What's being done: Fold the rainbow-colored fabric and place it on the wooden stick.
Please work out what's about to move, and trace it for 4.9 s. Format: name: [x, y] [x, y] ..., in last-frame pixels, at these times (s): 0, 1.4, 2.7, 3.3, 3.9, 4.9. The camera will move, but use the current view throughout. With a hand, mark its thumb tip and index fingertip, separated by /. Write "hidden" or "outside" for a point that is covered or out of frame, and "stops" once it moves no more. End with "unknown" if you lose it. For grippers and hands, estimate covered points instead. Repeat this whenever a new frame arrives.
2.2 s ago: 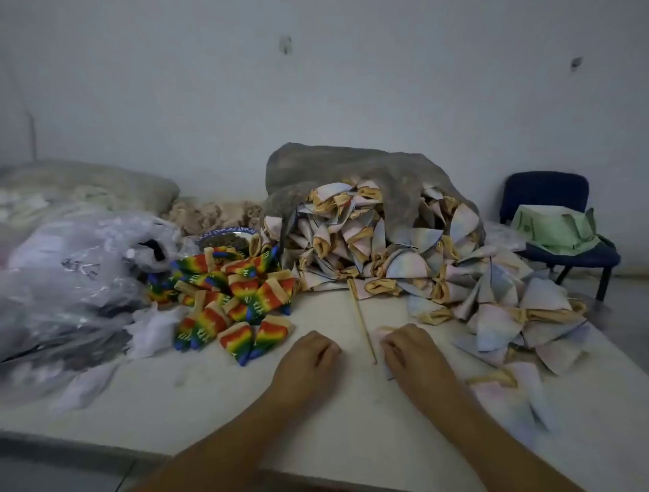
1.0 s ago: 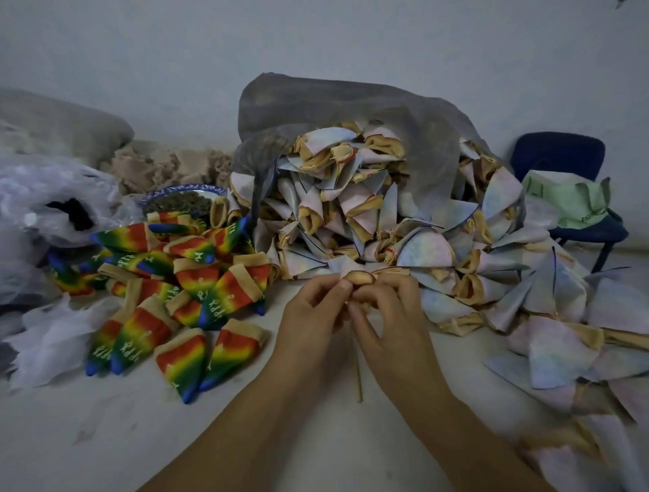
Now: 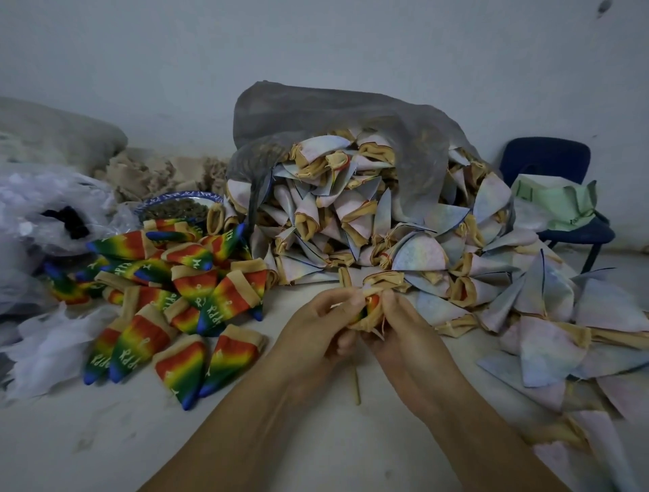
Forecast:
rainbow fabric cone with tan cuff: [367, 310] [359, 296] [325, 305] [313, 288] stops
rainbow fabric cone with tan cuff: [446, 314] [446, 314] [435, 309] [413, 309] [371, 311] [354, 322]
left hand: [361, 299]/[370, 298] [344, 292]/[368, 285] [323, 290]/[333, 287] [338, 298]/[352, 293] [352, 306]/[373, 302] [335, 291]/[354, 313]
right hand: [385, 291]/[355, 301] [370, 299]/[361, 295] [437, 301]/[442, 288] [409, 297]/[408, 311] [358, 311]/[364, 305] [359, 307]/[355, 307]

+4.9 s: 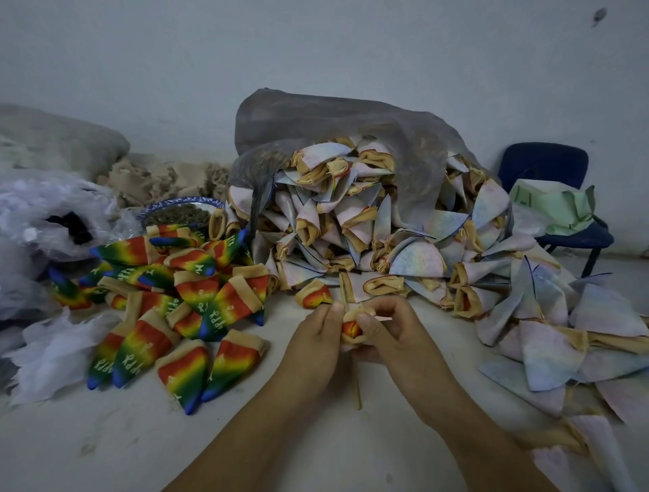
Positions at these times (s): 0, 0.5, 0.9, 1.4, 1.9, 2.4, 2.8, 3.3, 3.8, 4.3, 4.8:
rainbow fabric cone with tan cuff: [355, 327] [379, 312] [362, 310] [349, 320] [371, 316] [358, 307] [372, 307] [349, 316] [312, 308] [309, 310] [305, 312]
rainbow fabric cone with tan cuff: [384, 285] [384, 285] [384, 285] [384, 285] [384, 285] [384, 285] [384, 285] [384, 285] [379, 285] [380, 295] [352, 309]
left hand: [336, 297]/[354, 318] [374, 314]/[372, 324] [343, 305]/[355, 304] [330, 292]/[350, 311] [353, 310]/[365, 307] [344, 305]/[358, 300] [336, 289]/[341, 275] [369, 317]/[361, 315] [331, 295]/[318, 305] [358, 306]/[349, 278] [348, 300]/[364, 290]
right hand: [360, 312]/[356, 312] [397, 294]/[376, 300] [385, 297]/[364, 303] [374, 305]/[346, 308] [392, 298]/[366, 300] [377, 307]/[359, 308] [389, 299]/[372, 303] [369, 311]/[363, 333] [390, 283]/[372, 262] [380, 289]/[373, 279] [363, 302]/[352, 307]

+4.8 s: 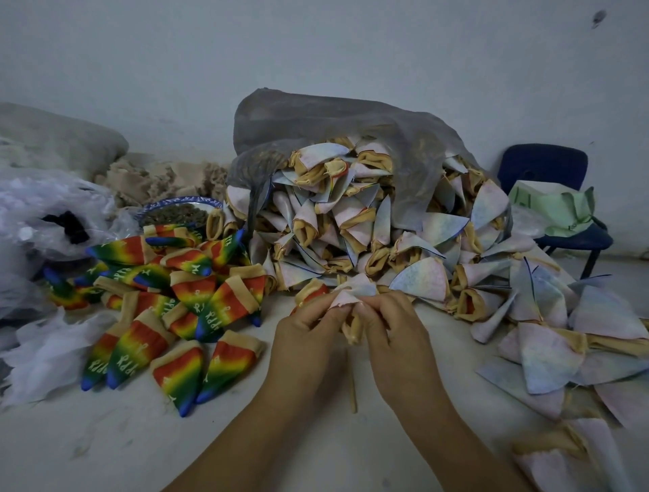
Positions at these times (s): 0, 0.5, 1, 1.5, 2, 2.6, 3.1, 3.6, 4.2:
rainbow fabric cone with tan cuff: [349, 310] [362, 311] [349, 297] [350, 303] [352, 296] [360, 304] [363, 307] [363, 313] [370, 316]
left hand: [345, 301]/[361, 291] [356, 299]/[370, 298] [344, 291]/[358, 289] [344, 297]/[357, 292] [348, 297]/[350, 299] [342, 301]/[352, 302] [339, 305]/[354, 311] [350, 308]/[363, 297] [370, 309]/[367, 293]
right hand: [360, 303]/[349, 308] [380, 289]/[373, 302] [358, 299]/[356, 292] [362, 305]/[352, 301] [362, 297]/[349, 288] [377, 302]/[358, 295] [379, 292]/[355, 284] [380, 296]/[360, 298] [393, 295]/[374, 298]

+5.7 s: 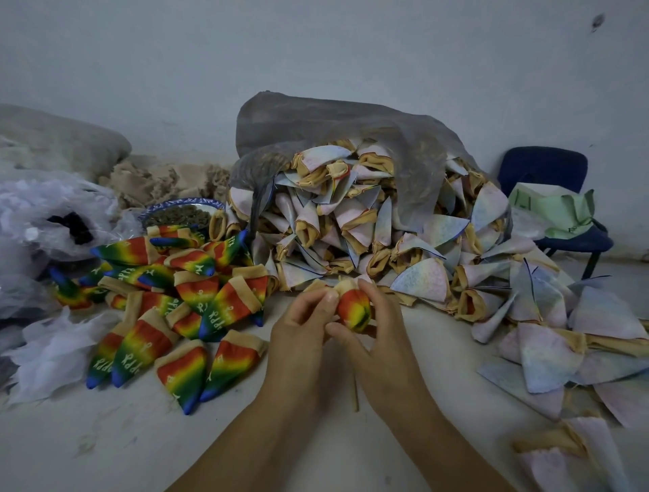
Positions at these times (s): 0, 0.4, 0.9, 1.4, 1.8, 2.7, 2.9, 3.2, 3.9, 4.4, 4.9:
rainbow fabric cone with tan cuff: [353, 306] [353, 316] [351, 311] [312, 305] [316, 314] [328, 339] [331, 346] stops
rainbow fabric cone with tan cuff: hidden hidden hidden [356, 306] [395, 291] [335, 317] [347, 311] [366, 294] [359, 296] [368, 300] [368, 303]
left hand: [332, 294]/[340, 287] [331, 289]/[341, 296] [342, 298]/[345, 300] [313, 296]/[313, 288] [348, 311]/[349, 295] [330, 281]/[343, 283] [326, 273]/[335, 266] [367, 302]/[356, 276] [364, 298]/[375, 285] [359, 296]/[369, 296] [359, 293]/[361, 278]
right hand: [326, 321]/[349, 278] [355, 308]/[343, 312] [377, 297]/[355, 319] [357, 314]/[355, 278] [397, 282]/[394, 284] [344, 311]/[337, 285] [367, 300]/[358, 292] [384, 291]/[383, 292] [370, 296]/[364, 290] [386, 281]/[370, 291] [392, 285]/[370, 297]

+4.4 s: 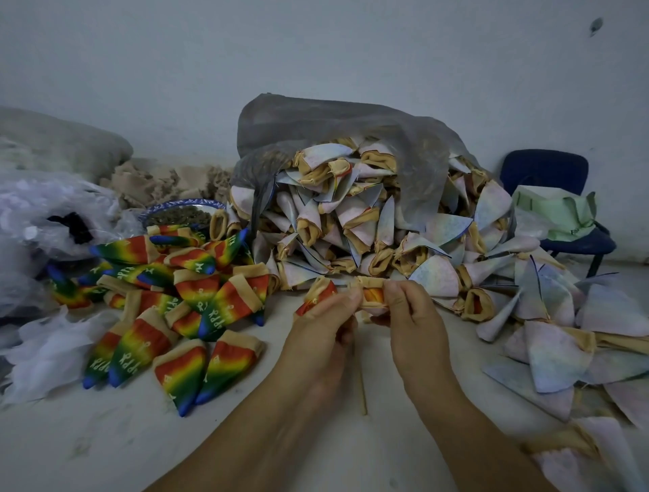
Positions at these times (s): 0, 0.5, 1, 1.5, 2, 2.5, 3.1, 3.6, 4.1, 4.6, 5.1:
rainbow fabric cone with tan cuff: [371, 297] [370, 299] [371, 319] [350, 311] [352, 311] [350, 312] [334, 289] [330, 286] [322, 288] stops
rainbow fabric cone with tan cuff: [364, 283] [364, 283] [364, 283] [364, 283] [364, 283] [364, 283] [364, 283] [364, 283] [372, 319] [349, 288] [343, 301]
left hand: [362, 292]/[373, 293] [363, 289]/[364, 274] [364, 294]/[376, 299] [338, 281]/[357, 293] [339, 283]/[363, 298] [337, 281]/[355, 287] [318, 272]/[329, 262] [334, 313]/[340, 280] [348, 311]/[349, 289] [364, 298]/[361, 277] [341, 292]/[356, 283]
right hand: [390, 278]/[374, 288] [396, 282]/[374, 294] [391, 283]/[375, 300] [366, 296]/[350, 284] [366, 302]/[357, 302] [366, 289]/[353, 300] [399, 289]/[388, 292] [417, 307]/[423, 275] [372, 321]/[377, 323] [371, 297]/[369, 291] [366, 300]/[366, 304]

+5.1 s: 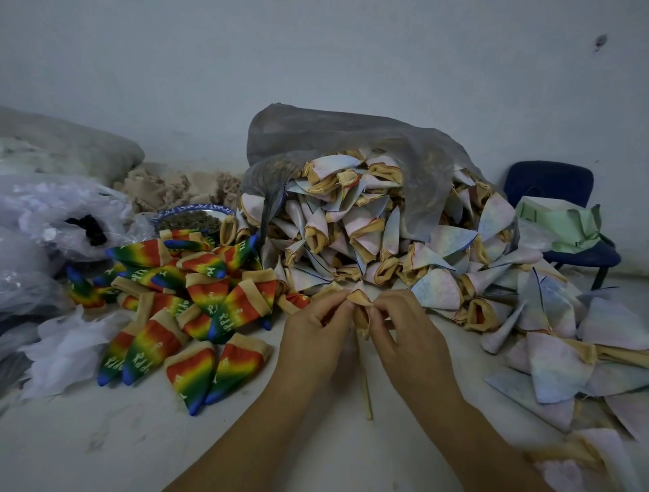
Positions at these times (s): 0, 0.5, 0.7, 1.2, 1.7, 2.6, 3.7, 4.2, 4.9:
rainbow fabric cone with tan cuff: [361, 307] [371, 320] [362, 317] [356, 317] [353, 303] [363, 308] [357, 309] [349, 322] [350, 325]
left hand: [348, 299]/[362, 290] [365, 308]/[374, 321] [362, 297]/[373, 311] [353, 297]/[371, 300] [337, 290]/[355, 295] [360, 292]/[369, 288] [351, 289]/[362, 298] [335, 284]/[347, 283] [344, 278]/[354, 281]
right hand: [372, 308]/[371, 311] [385, 301]/[385, 312] [373, 302]/[370, 305] [367, 303]/[360, 305] [369, 304]/[356, 308] [371, 307]/[364, 306] [375, 302]/[361, 315] [355, 314]/[352, 298] [363, 312]/[356, 321]

